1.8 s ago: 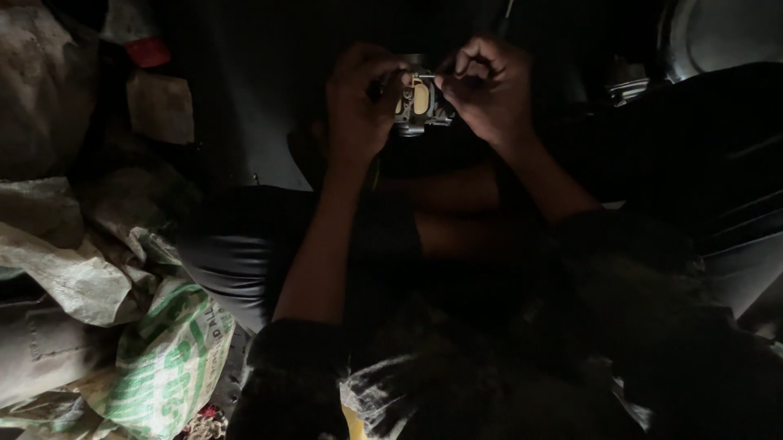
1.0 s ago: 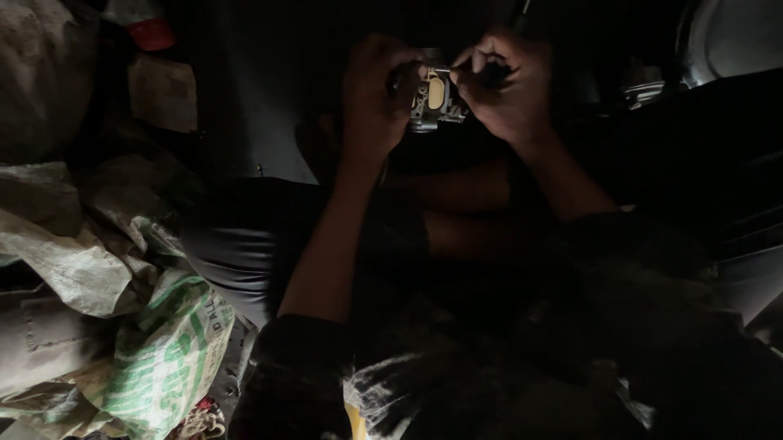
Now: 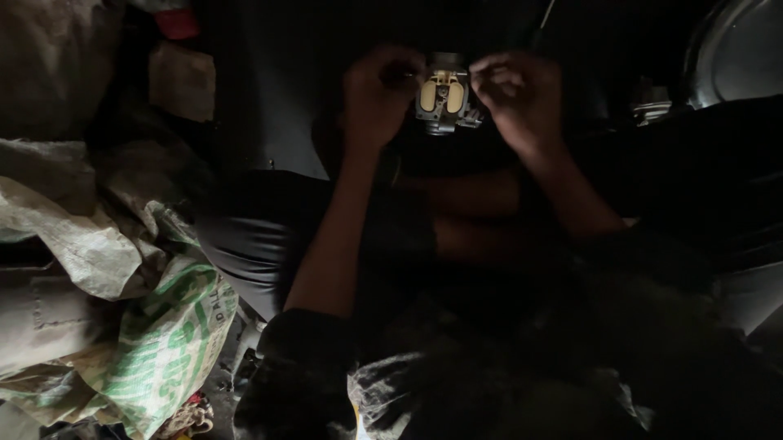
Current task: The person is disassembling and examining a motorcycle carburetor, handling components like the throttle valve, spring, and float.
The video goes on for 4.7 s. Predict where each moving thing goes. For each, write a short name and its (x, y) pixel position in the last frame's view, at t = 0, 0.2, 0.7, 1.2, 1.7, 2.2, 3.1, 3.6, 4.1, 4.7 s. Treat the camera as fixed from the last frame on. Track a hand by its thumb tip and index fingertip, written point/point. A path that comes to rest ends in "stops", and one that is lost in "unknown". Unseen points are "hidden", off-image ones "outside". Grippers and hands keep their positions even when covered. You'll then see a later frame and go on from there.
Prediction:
right hand: (473, 83)/(477, 69) (465, 93)/(469, 79) (455, 96)/(457, 84) (457, 97)/(459, 83) (463, 92)/(461, 83) (460, 91)/(459, 84) (463, 88)/(458, 82) (464, 80)/(461, 72) (464, 83)/(462, 76) (470, 77)/(458, 76)

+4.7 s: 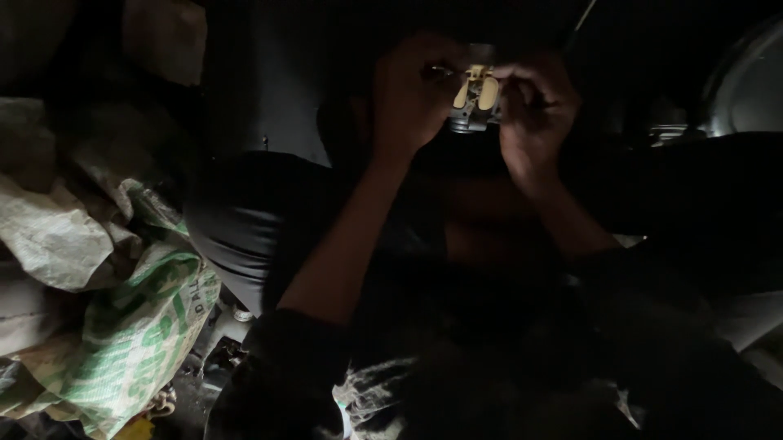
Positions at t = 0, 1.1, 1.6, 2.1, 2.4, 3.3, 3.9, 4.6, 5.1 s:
metal carburetor with yellow floats: (475, 93) (475, 93) (475, 93) (475, 93) (475, 93) (486, 69) (482, 79) (502, 52) (462, 49)
left hand: (465, 74)/(463, 54) (581, 178)/(679, 138) (573, 232)/(580, 117) unknown
right hand: (508, 78)/(500, 75) (664, 191)/(601, 122) (578, 221)/(558, 149) (668, 104)/(680, 111) (716, 49)/(708, 56) (523, 116)/(533, 71) (510, 128)/(522, 90) (571, 143)/(591, 75) (492, 151)/(530, 96)

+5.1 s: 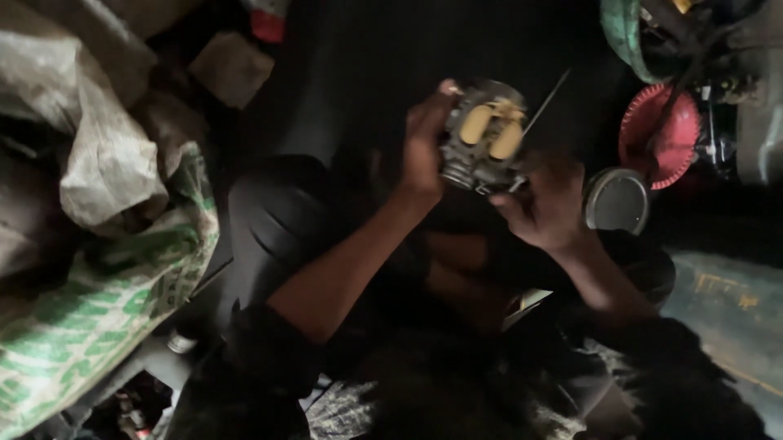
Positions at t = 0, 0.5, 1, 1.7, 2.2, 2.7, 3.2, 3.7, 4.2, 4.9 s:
metal carburetor with yellow floats: (486, 137) (500, 135) (510, 132) (505, 128) (513, 140) (514, 142) (507, 146) (501, 142) (498, 136) (500, 143)
left hand: (443, 94)/(475, 101) (456, 86)/(483, 96) (464, 81)/(495, 101) (451, 72)/(476, 78) (470, 79)/(497, 93) (473, 82)/(505, 102) (468, 85)/(500, 101) (458, 86)/(488, 100) (453, 87)/(475, 97) (459, 89)/(490, 99)
right hand: (493, 198)/(514, 178) (494, 200)/(527, 159) (505, 201)/(502, 211) (511, 192)/(520, 174) (519, 194)/(528, 183) (530, 192)/(524, 198) (520, 198)/(518, 172) (524, 197)/(524, 176) (558, 184)/(520, 199) (560, 175)/(525, 196)

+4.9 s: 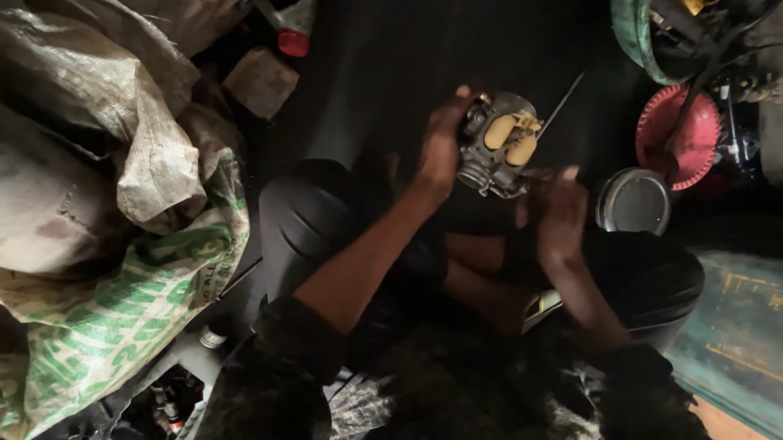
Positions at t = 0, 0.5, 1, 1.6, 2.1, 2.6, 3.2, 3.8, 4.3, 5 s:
left hand: (462, 92)/(491, 104) (468, 99)/(497, 110) (456, 93)/(487, 99) (453, 91)/(479, 102) (450, 96)/(474, 102) (449, 97)/(481, 104) (445, 94)/(462, 108) (450, 97)/(474, 117) (446, 97)/(469, 118) (449, 93)/(480, 109)
right hand: (557, 174)/(524, 195) (528, 196)/(510, 197) (543, 185)/(521, 189) (495, 199)/(531, 166) (488, 202)/(531, 164) (502, 190)/(526, 163) (507, 181)/(526, 155) (517, 174)/(526, 158) (514, 173)/(529, 161) (499, 179)/(538, 146)

